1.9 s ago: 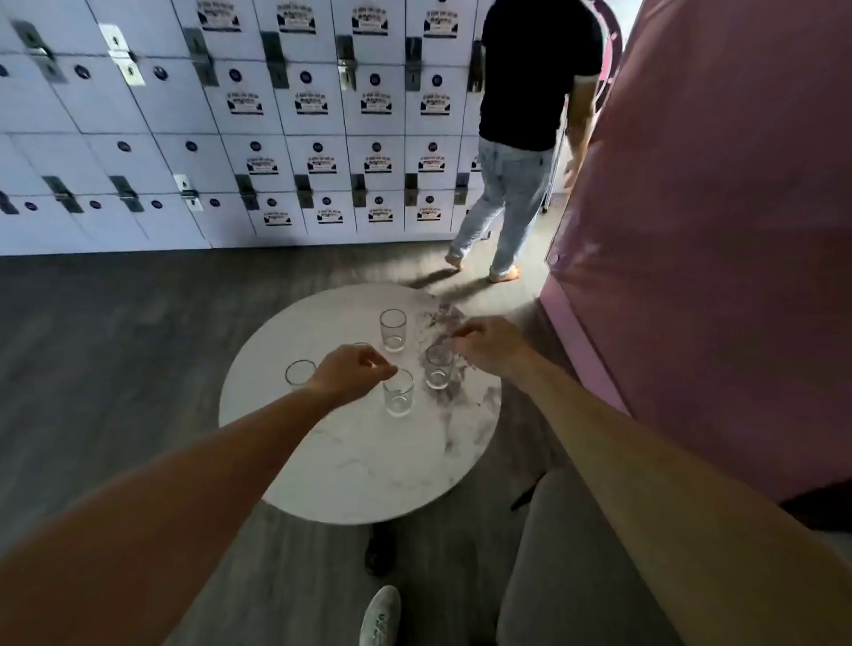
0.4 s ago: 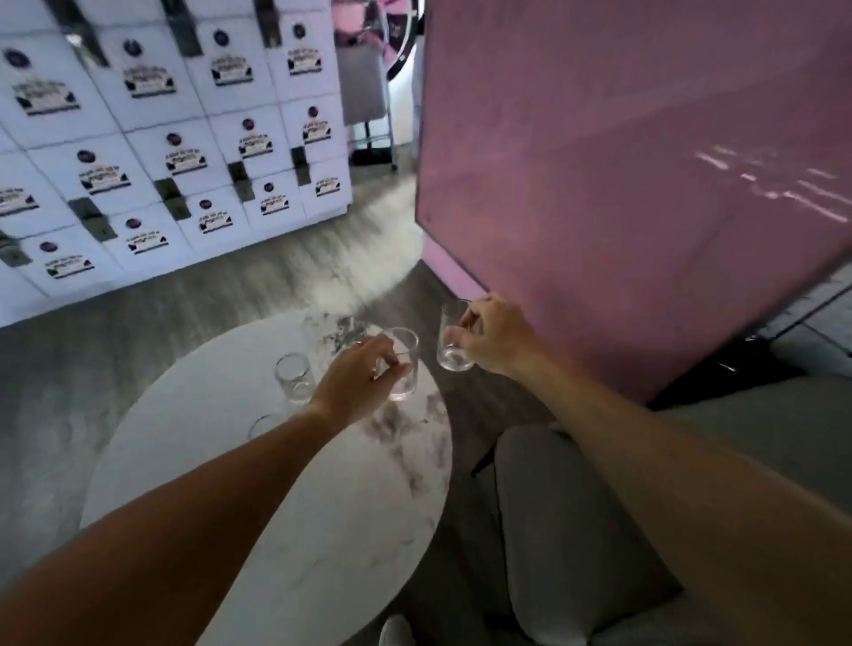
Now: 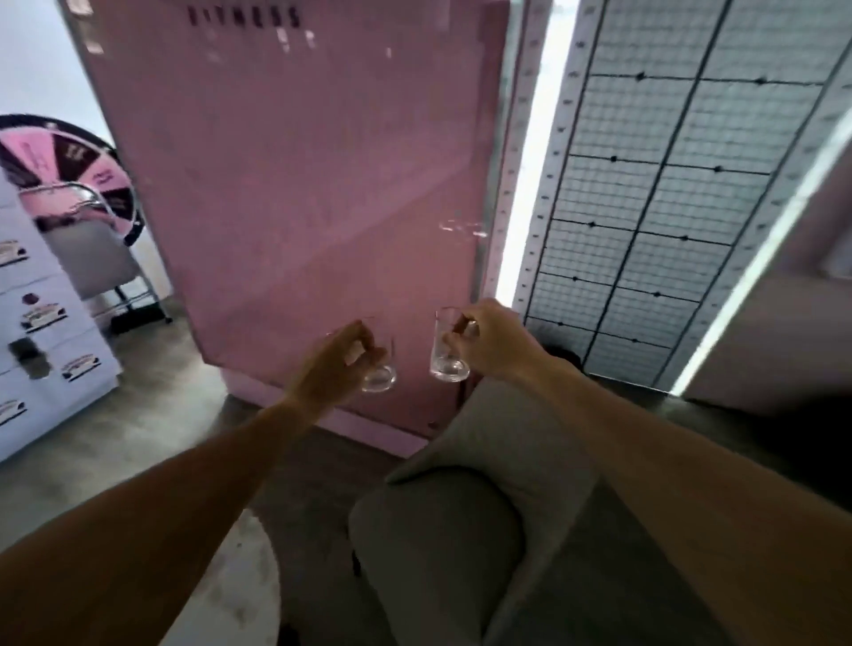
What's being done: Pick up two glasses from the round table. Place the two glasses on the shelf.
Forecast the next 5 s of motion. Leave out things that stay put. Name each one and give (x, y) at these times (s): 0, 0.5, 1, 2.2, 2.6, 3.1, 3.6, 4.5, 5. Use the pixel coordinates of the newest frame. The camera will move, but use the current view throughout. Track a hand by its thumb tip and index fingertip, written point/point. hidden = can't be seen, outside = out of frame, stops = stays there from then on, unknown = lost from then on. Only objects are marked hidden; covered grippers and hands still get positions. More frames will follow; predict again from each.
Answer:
clear drinking glass: (377, 362) outside outside outside outside outside outside outside outside
clear drinking glass: (450, 345) outside outside outside outside outside outside outside outside
left hand: (392, 352)/(380, 354) outside outside outside outside outside outside outside outside
right hand: (464, 336)/(472, 345) outside outside outside outside outside outside outside outside

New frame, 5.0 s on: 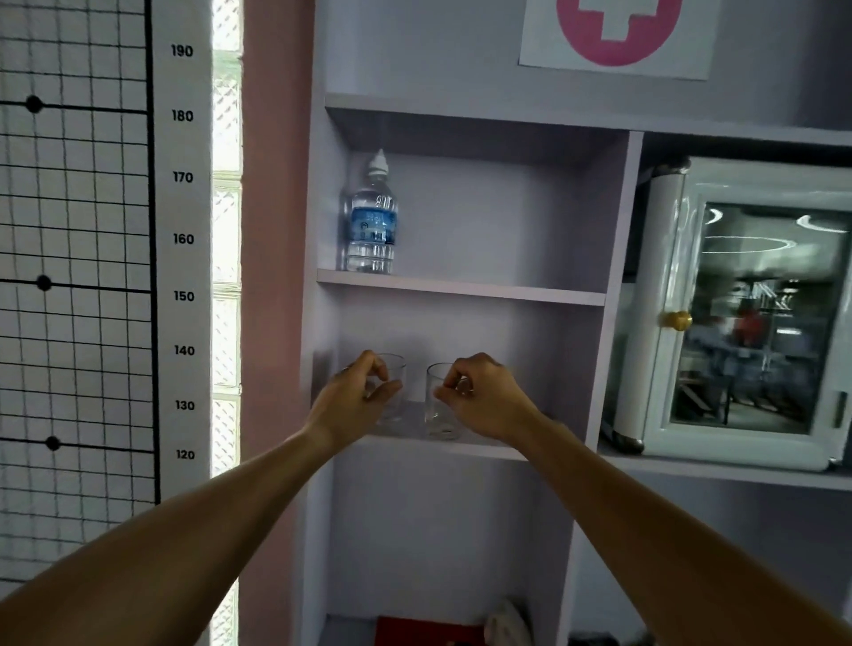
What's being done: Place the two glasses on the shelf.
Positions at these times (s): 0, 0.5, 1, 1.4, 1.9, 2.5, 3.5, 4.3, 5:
clear drinking glass: (386, 389) (377, 382) (375, 377) (365, 372) (358, 374) (363, 365) hidden hidden hidden
clear drinking glass: (445, 400) (421, 385) (406, 379) (393, 375) (391, 376) (399, 368) hidden hidden hidden
left hand: (399, 382)/(382, 382) (389, 375)/(377, 372) (375, 376)/(377, 360) (366, 367)/(374, 380) (364, 386)/(362, 382) (303, 423)/(318, 415) unknown
right hand: (434, 390)/(445, 395) (419, 379)/(424, 382) (403, 373)/(406, 375) (397, 369)/(398, 358) (396, 372)/(399, 356) (331, 404)/(333, 402) unknown

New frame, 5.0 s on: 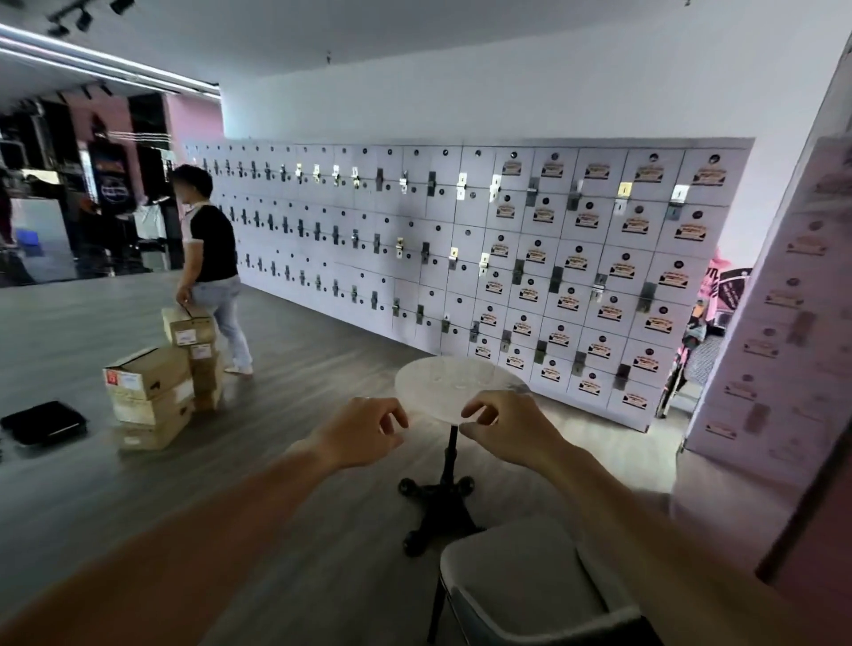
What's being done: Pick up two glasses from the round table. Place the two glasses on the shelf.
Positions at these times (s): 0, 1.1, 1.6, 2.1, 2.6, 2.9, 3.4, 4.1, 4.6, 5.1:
clear drinking glass: hidden (436, 371) (436, 371) (436, 371) (437, 369) (443, 361) (491, 311) (536, 333) (520, 383) (642, 574)
clear drinking glass: hidden (461, 376) (461, 376) (461, 376) (462, 375) (465, 370) (512, 318) (542, 349) (504, 423) outside
left hand: (400, 432)/(405, 425) (426, 312)/(427, 309) (437, 324)/(438, 320) (435, 354)/(436, 353) (435, 372)/(435, 372) (442, 362)/(440, 360) (490, 312)/(492, 309) (533, 332)/(535, 331) (512, 387)/(527, 390) (642, 592)/(674, 596)
right hand: (455, 421)/(457, 414) (451, 304)/(453, 303) (459, 316)/(461, 316) (456, 349)/(457, 349) (457, 372)/(459, 374) (461, 363)/(465, 366) (506, 311)/(511, 314) (537, 334)/(536, 342) (506, 410)/(493, 415) outside/(571, 645)

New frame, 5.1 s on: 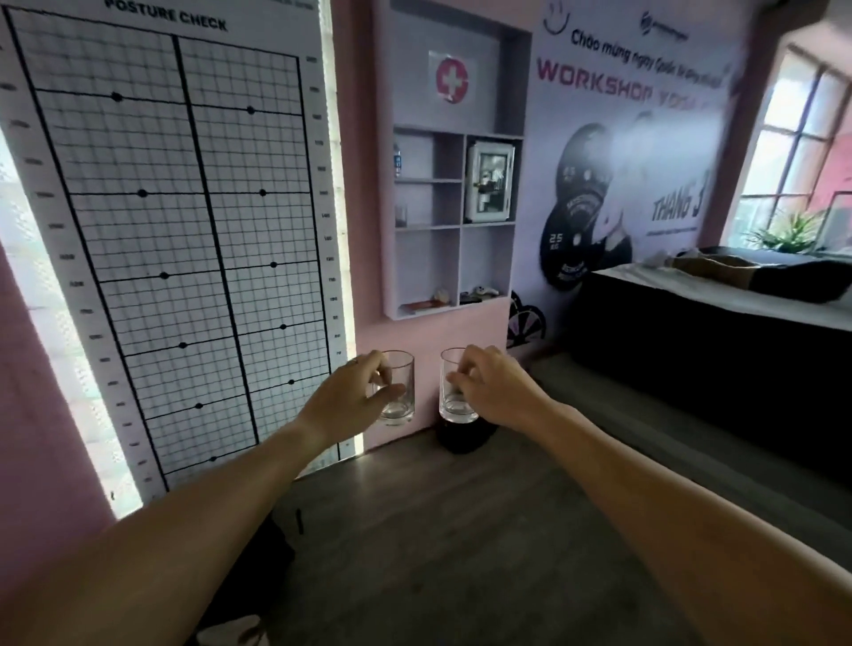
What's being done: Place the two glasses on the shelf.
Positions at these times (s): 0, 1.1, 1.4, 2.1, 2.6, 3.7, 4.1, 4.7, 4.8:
clear drinking glass: (395, 388) (476, 280) (472, 271) (453, 239) (448, 230) (423, 211) stops
clear drinking glass: (458, 385) (503, 287) (497, 274) (475, 243) (463, 233) (433, 210) (425, 211) stops
left hand: (403, 386)/(388, 384) (481, 279)/(467, 283) (474, 273)/(466, 273) (456, 240)/(449, 241) (447, 233)/(443, 232) (418, 213)/(416, 214) (411, 214)/(410, 215) (417, 211)/(407, 209) (416, 211)/(406, 208)
right hand: (447, 375)/(458, 380) (499, 282)/(504, 287) (491, 272)/(495, 275) (470, 243)/(474, 244) (458, 233)/(462, 234) (426, 210)/(430, 211) (417, 211)/(421, 212) (413, 213)/(414, 213) (413, 213)/(413, 211)

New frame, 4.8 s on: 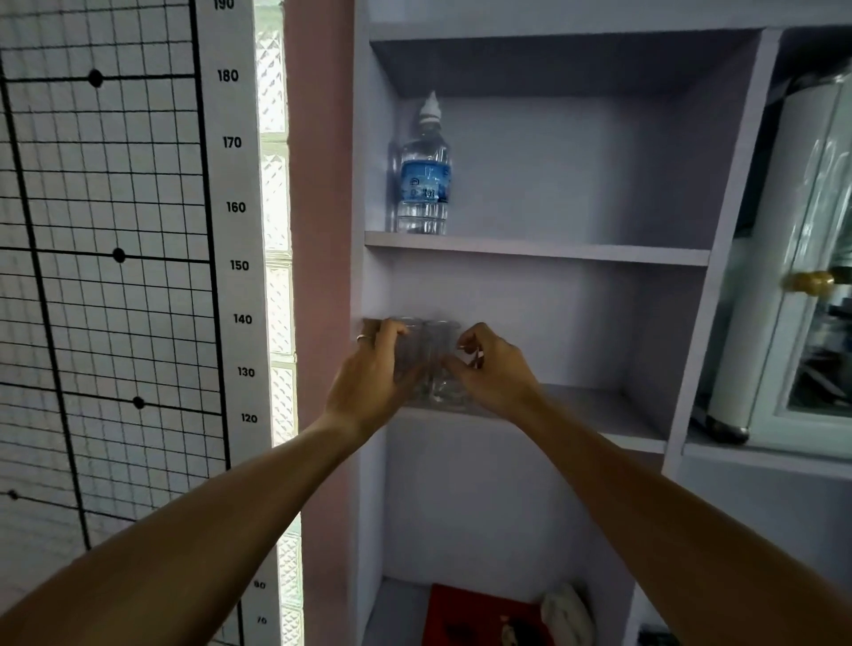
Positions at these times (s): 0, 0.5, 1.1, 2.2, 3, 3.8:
clear drinking glass: (449, 370) (442, 364) (436, 358) (440, 370) hidden hidden
left hand: (435, 359)/(407, 338) (406, 363)/(398, 354) (411, 367)/(403, 358) (14, 576)/(4, 559) unknown
right hand: (444, 356)/(458, 348) (434, 360)/(451, 333) (434, 369)/(452, 333) (97, 548)/(104, 530) unknown

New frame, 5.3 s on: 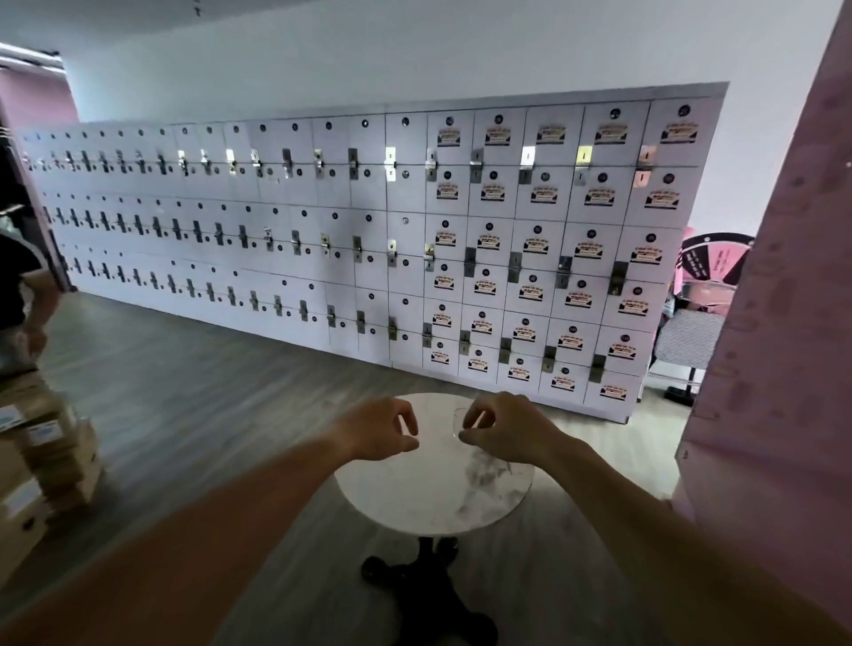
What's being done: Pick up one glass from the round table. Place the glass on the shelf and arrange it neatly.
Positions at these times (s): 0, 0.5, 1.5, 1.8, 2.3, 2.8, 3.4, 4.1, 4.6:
clear drinking glass: (462, 425) (462, 425) (462, 425) (462, 423) (474, 404) (566, 389) outside hidden hidden
left hand: (420, 442)/(418, 435) (443, 383)/(442, 378) (451, 427)/(454, 414) (457, 433)/(458, 423) (473, 415)/(472, 405) (567, 404)/(578, 389) outside unknown
right hand: (457, 433)/(464, 428) (468, 374)/(474, 371) (464, 416)/(465, 413) (462, 422)/(463, 420) (471, 400)/(472, 400) (568, 391)/(573, 390) outside unknown

